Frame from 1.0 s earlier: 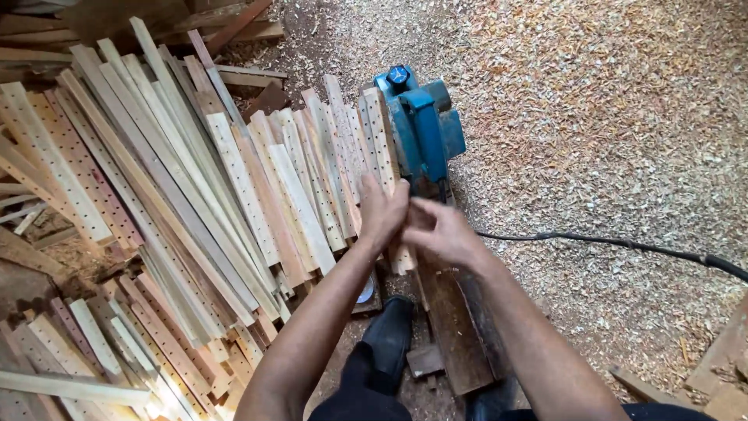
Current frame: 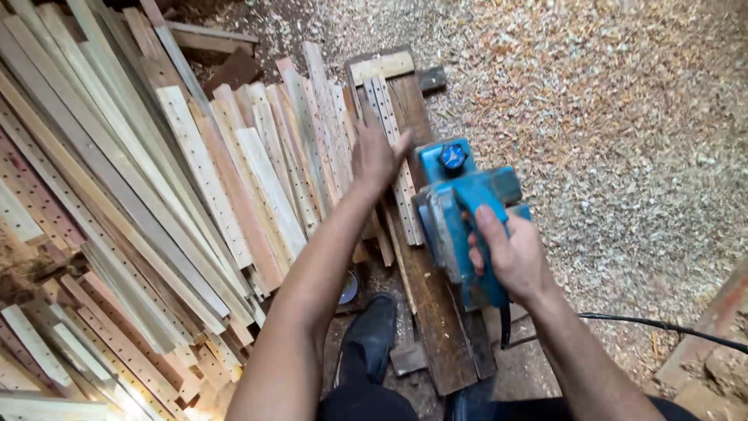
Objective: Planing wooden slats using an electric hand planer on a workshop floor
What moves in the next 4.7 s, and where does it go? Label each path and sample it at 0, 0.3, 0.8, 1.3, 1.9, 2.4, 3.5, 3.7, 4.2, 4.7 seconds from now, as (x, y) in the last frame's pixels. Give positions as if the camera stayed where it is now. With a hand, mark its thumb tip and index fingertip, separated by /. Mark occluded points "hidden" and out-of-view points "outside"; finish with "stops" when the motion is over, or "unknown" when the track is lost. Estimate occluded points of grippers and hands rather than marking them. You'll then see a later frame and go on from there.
blue electric hand planer: (467, 222) (446, 271) (432, 249) (376, 100) (446, 256) (415, 194) (463, 185) (453, 195) (471, 232) (454, 277)
bunch of drilled wooden slats: (394, 161) (393, 152) (391, 144) (399, 204) (392, 149) (385, 117) (383, 192) (381, 199) (389, 160) (403, 157)
left hand: (414, 132)/(365, 99) (404, 111)/(368, 70) (405, 110)/(369, 68) (313, 95)/(304, 85) (408, 111)/(362, 80) (325, 85)/(329, 82) (372, 198)/(380, 201) (396, 212)/(367, 193) (414, 164)/(374, 144) (420, 121)/(371, 83)
right hand: (480, 201)/(470, 241) (455, 300)/(461, 321) (437, 273)/(438, 294) (380, 60)/(384, 102) (464, 276)/(454, 291) (425, 191)/(421, 216) (485, 142)/(471, 180) (470, 153)/(461, 198) (491, 207)/(473, 239) (472, 297)/(463, 310)

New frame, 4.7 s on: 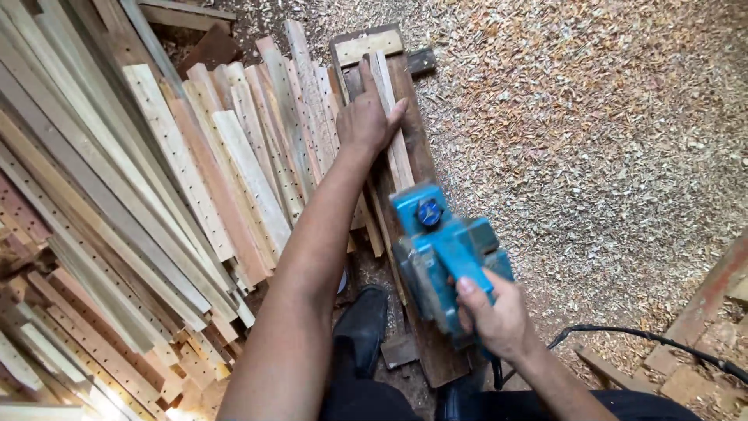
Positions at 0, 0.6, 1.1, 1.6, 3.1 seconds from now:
blue electric hand planer: (446, 263) (431, 241) (386, 90) (416, 196) (481, 213)
bunch of drilled wooden slats: (393, 138) (391, 122) (402, 195) (378, 111) (405, 115)
left hand: (410, 102)/(358, 61) (410, 93)/(362, 47) (316, 69)/(298, 56) (358, 113)/(398, 82) (389, 130)/(388, 110)
right hand: (465, 284)/(456, 297) (439, 263)/(429, 276) (395, 50)/(390, 94) (431, 191)/(431, 227) (513, 172)/(484, 193)

